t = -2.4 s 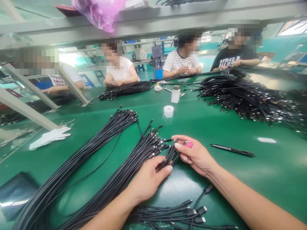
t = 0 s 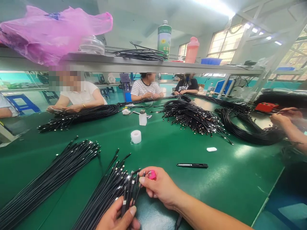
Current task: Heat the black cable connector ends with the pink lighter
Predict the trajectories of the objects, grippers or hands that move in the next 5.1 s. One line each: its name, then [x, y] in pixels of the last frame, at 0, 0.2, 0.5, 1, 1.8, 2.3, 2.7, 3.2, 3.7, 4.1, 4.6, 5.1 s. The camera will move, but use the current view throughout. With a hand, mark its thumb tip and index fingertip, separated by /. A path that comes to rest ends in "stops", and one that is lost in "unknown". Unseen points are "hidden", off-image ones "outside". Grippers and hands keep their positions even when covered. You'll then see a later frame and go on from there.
pink lighter: [152, 175] [151, 176] [154, 179] [154, 180] [163, 166] [155, 174] [157, 170] [160, 177] [153, 228] outside [154, 184] [154, 183]
bunch of black cables: hidden [127, 199] [127, 206] [127, 206] [128, 206] [127, 205] [125, 204] [127, 201] [127, 200] [125, 199] [123, 206] [124, 207]
single black cable: [138, 190] [137, 193] [134, 208] [136, 213] [138, 211] [137, 209] [139, 201] [153, 212] hidden hidden hidden hidden
right hand: [138, 178]/[139, 176] [139, 180]/[137, 175] [140, 186]/[139, 174] [139, 189]/[139, 179] [151, 164]/[152, 169] [144, 180]/[143, 172] [145, 173]/[146, 169] [154, 180]/[152, 183] outside outside [137, 194]/[144, 192] [137, 194]/[145, 192]

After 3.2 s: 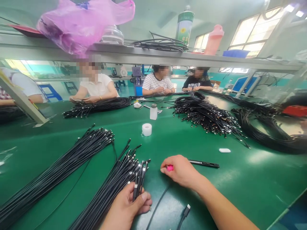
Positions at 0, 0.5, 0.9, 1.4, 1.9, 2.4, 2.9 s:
pink lighter: [170, 168] [162, 210] [162, 214] [165, 173] [166, 172] [167, 171] [171, 169]
bunch of black cables: [139, 183] [140, 182] [138, 182] [137, 187] [137, 188] [136, 190] [138, 186]
single black cable: hidden hidden [148, 180] [150, 180] [151, 179] [150, 188] [156, 199]
left hand: [150, 192]/[144, 195] [149, 189]/[147, 191] [150, 190]/[146, 191] [150, 199]/[144, 196] [151, 199]/[144, 198] [150, 195]/[144, 198] [148, 190]/[145, 192]
right hand: [164, 169]/[162, 172] [154, 221]/[155, 220] outside [150, 179]/[155, 178] [150, 179]/[156, 178] [152, 179]/[153, 172] [157, 168]/[164, 177]

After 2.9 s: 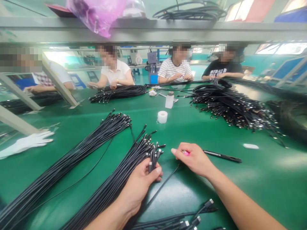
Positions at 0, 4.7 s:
right hand: [172, 150]/[178, 160] [168, 147]/[170, 154]

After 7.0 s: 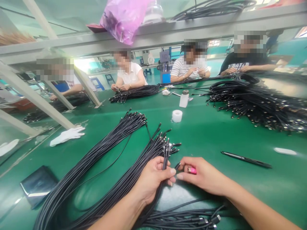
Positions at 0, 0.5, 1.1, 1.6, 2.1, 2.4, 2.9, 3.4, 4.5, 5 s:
pink lighter: [192, 171] [193, 180] [195, 197] [191, 189] [196, 159] [195, 160] [193, 162] [192, 162] [198, 159] [197, 161]
bunch of black cables: [166, 158] [167, 160] [167, 159] [166, 160] [169, 161] [169, 162] [169, 165] [168, 165] [181, 172] [178, 168]
left hand: [179, 171]/[170, 166] [174, 163]/[170, 165] [176, 167]/[169, 165] [176, 166]/[171, 167] [180, 170]/[175, 167] [179, 170]/[173, 167] [181, 176]/[171, 171] [180, 171]/[171, 169] [185, 175]/[181, 181] [179, 170]/[174, 174]
right hand: [178, 178]/[179, 177] [181, 183]/[183, 190] [188, 209]/[183, 210] [182, 203]/[179, 200] [179, 160]/[176, 161] [179, 162]/[177, 164] [177, 169]/[181, 169] [177, 171]/[180, 169] [181, 161]/[180, 160] [183, 164]/[180, 160]

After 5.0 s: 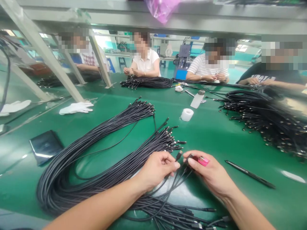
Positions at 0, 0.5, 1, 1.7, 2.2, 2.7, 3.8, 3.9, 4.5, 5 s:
pink lighter: [203, 161] [202, 162] [194, 176] [186, 197] [186, 193] [187, 193] [195, 213] [194, 207] [220, 149] [205, 176]
bunch of black cables: [181, 164] [182, 164] [179, 176] [163, 208] [163, 208] [163, 208] hidden hidden hidden hidden
bunch of black cables: hidden hidden hidden [169, 147] [169, 147] [169, 147] [161, 124] [173, 131] [178, 144] [159, 127]
left hand: [183, 165]/[176, 167] [179, 167]/[177, 171] [178, 176]/[179, 168] [161, 157]/[161, 143] [170, 130]/[169, 123] [153, 160]/[151, 145] [174, 136]/[168, 129] [187, 148]/[179, 138] [194, 153]/[187, 153] [182, 138]/[177, 139]
right hand: [188, 160]/[184, 156] [188, 160]/[184, 158] [179, 173]/[178, 178] [180, 208]/[176, 210] [183, 210]/[177, 208] [183, 209]/[177, 206] outside/[179, 226] outside/[178, 221] [207, 139]/[197, 144] [191, 180]/[190, 187]

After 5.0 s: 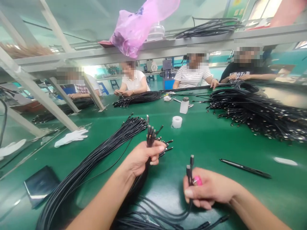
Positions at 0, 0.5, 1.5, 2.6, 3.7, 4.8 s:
pink lighter: [197, 181] [188, 174] [196, 161] [204, 153] [197, 161] [195, 163]
bunch of black cables: [150, 141] [175, 163] [174, 165] [175, 169] [170, 163] [173, 164]
left hand: [169, 148]/[167, 149] [187, 169]/[186, 169] [185, 173]/[181, 175] [184, 178]/[178, 178] [181, 172]/[177, 168] [186, 176]/[182, 172]
right hand: [184, 189]/[187, 197] [174, 182]/[177, 181] [182, 164]/[181, 163] [192, 148]/[192, 154] [180, 162]/[181, 154] [179, 169]/[180, 162]

